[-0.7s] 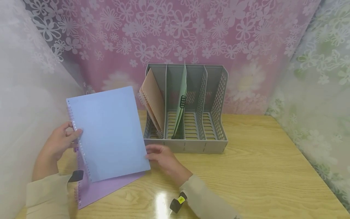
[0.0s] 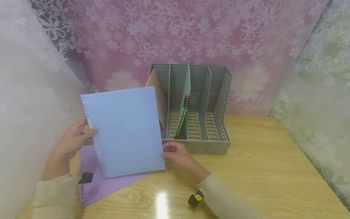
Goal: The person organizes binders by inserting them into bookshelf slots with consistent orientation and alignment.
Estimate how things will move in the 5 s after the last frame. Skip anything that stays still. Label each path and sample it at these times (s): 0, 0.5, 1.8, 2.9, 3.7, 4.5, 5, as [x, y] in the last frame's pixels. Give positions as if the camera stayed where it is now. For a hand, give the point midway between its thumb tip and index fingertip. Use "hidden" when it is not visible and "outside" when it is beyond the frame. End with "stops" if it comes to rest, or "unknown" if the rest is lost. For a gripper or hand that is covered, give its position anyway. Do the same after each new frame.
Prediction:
light blue binder: [125, 133] [140, 130] [156, 128] [150, 122] [135, 107] [142, 96] [153, 90]
left hand: [103, 125] [116, 124] [136, 132] [131, 129] [117, 121] [124, 110] [137, 107]
right hand: [165, 151] [175, 148] [191, 149] [211, 131] [217, 131] stops

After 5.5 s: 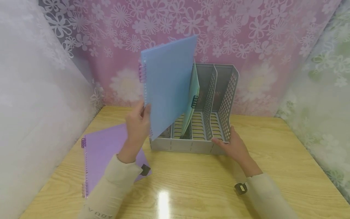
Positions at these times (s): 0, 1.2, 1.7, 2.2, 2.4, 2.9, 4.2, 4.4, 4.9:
light blue binder: [169, 85] [182, 86] [189, 84] [190, 91] [190, 91] [191, 95] stops
left hand: [154, 104] [177, 104] [186, 105] [188, 109] [188, 111] [190, 114] [192, 117] [191, 117] [186, 114]

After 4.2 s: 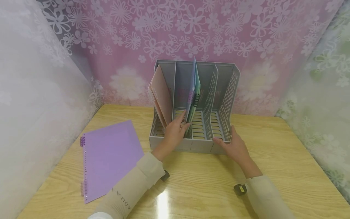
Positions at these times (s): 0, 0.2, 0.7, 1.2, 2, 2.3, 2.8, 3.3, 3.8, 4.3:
left hand: [192, 116] [191, 116] [186, 113] [189, 116] [188, 118] [183, 119] [174, 128] [152, 132] [136, 134] [125, 134]

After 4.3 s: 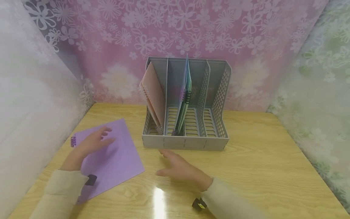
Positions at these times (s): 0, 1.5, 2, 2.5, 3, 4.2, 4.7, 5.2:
purple binder: [108, 158] [108, 158] [108, 158] [108, 158] [114, 157] [117, 158] [115, 158] [113, 154]
left hand: [117, 133] [95, 136] [93, 139] [90, 139] [86, 138] [84, 138] [83, 147] [81, 146]
right hand: [162, 159] [148, 156] [148, 153] [147, 152] [146, 151] [145, 150] [144, 152] [142, 152]

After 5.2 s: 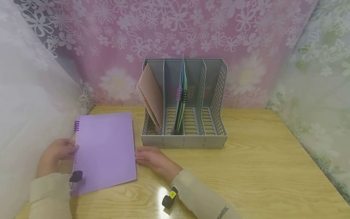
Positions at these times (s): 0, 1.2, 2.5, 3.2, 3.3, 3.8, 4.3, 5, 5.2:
purple binder: [104, 152] [113, 132] [140, 131] [153, 134] [155, 133] [160, 135] [162, 134] [160, 134] [159, 133]
left hand: [82, 148] [87, 133] [112, 133] [123, 134] [125, 133] [133, 133] [140, 134] [138, 135] [137, 135]
right hand: [141, 152] [148, 144] [167, 145] [178, 148] [179, 147] [183, 146] [185, 147] [195, 132] [205, 124]

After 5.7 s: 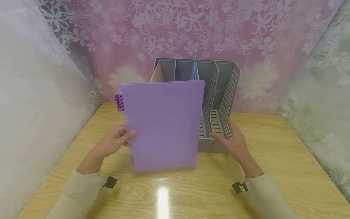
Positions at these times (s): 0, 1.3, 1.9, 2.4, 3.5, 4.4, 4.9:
purple binder: [163, 125] [132, 97] [141, 90] [150, 86] [167, 83] [180, 81] [184, 89]
left hand: [141, 131] [119, 115] [132, 113] [141, 111] [160, 108] [178, 105] [184, 105]

